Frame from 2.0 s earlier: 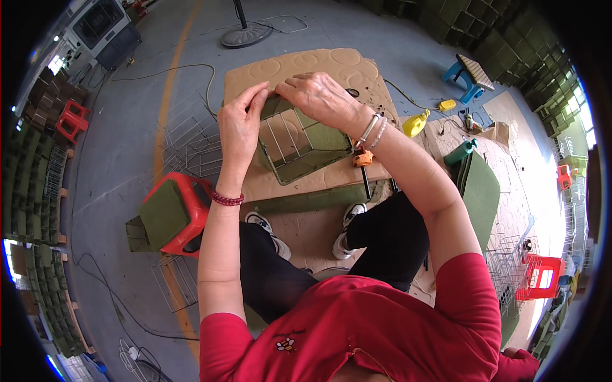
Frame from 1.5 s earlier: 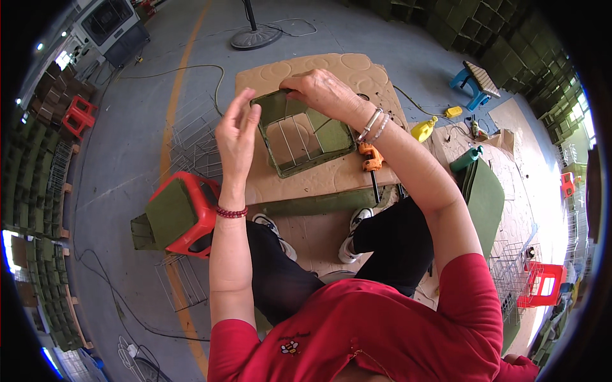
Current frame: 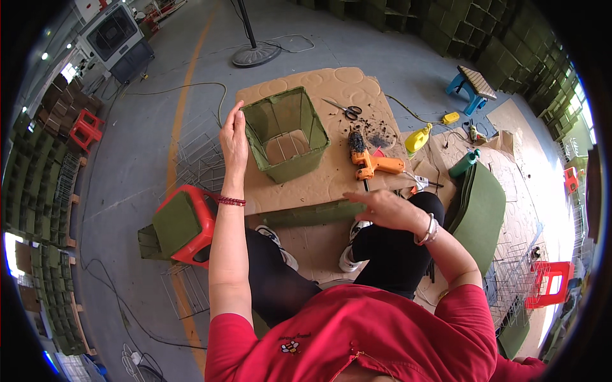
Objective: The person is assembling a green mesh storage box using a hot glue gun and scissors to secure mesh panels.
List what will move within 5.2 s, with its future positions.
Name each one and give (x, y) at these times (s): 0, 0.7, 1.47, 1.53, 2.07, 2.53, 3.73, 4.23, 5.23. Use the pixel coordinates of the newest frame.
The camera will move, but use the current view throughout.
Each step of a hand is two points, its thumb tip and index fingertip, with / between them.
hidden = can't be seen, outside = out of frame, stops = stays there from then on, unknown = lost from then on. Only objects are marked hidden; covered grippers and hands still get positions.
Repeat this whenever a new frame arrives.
green fabric-covered wire box: (285, 136) (290, 146) (293, 160) (298, 158) (303, 177) (302, 186) (295, 179) (294, 161) (287, 165)
left hand: (239, 109)/(240, 103) (248, 115)/(252, 111) (227, 141)/(234, 136) (222, 163)/(234, 160) (311, 233)/(327, 240) (257, 232)/(268, 219) (158, 342)/(156, 338) (201, 230)/(202, 236) (257, 165)/(244, 143)
right hand: (359, 220)/(346, 197) (314, 269)/(307, 268) (309, 124)/(313, 109) (311, 125)/(313, 114) (318, 141)/(315, 133) (320, 158)/(312, 148) (307, 144)/(300, 134) (302, 123)/(301, 118) (302, 124)/(301, 124)

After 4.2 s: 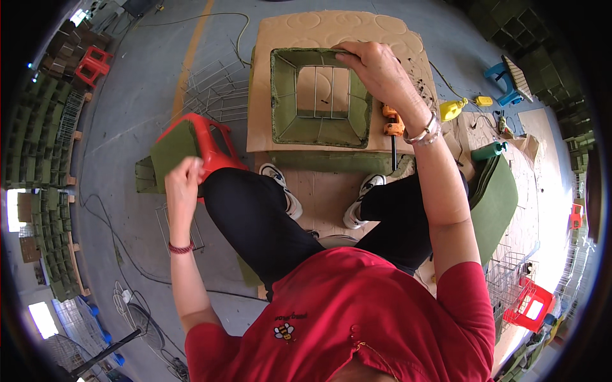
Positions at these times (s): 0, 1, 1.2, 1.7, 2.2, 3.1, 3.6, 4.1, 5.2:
green fabric-covered wire box: (320, 97) (317, 99) (322, 106) (331, 113) (334, 103) (335, 95) (328, 85) stops
black-handled scissors: (382, 56) (382, 56) (382, 56) (382, 56) (382, 56) (382, 56) (382, 56) (383, 60) (424, 168)
left hand: (199, 165)/(201, 171) (275, 95)/(263, 68) (276, 103)/(264, 71) (290, 107)/(271, 72) (344, 134)/(345, 124) (336, 124)/(330, 126) (360, 122)/(359, 134) (365, 127)/(364, 130) (368, 112)/(361, 115)
right hand: (340, 55)/(338, 51) (339, 57)/(337, 57) (342, 64)/(338, 58) (351, 69)/(344, 60) (346, 69)/(343, 61) (346, 63)/(341, 54) (379, 32)/(369, 26) (392, 62)/(391, 59) (427, 174)/(410, 187)

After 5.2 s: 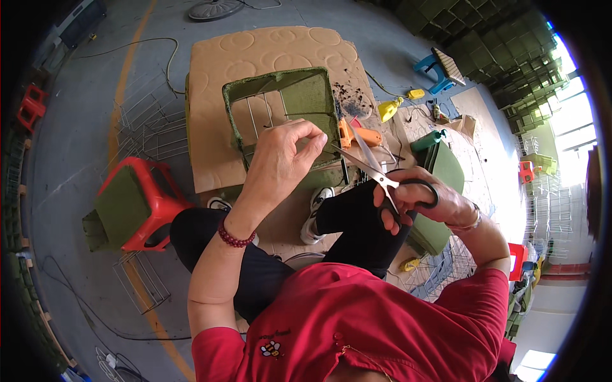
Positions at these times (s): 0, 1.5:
black-handled scissors: (384, 181) (346, 71)
left hand: (324, 137)/(315, 140) (295, 121)/(300, 127)
right hand: (394, 190)/(377, 203) (343, 85)/(348, 80)

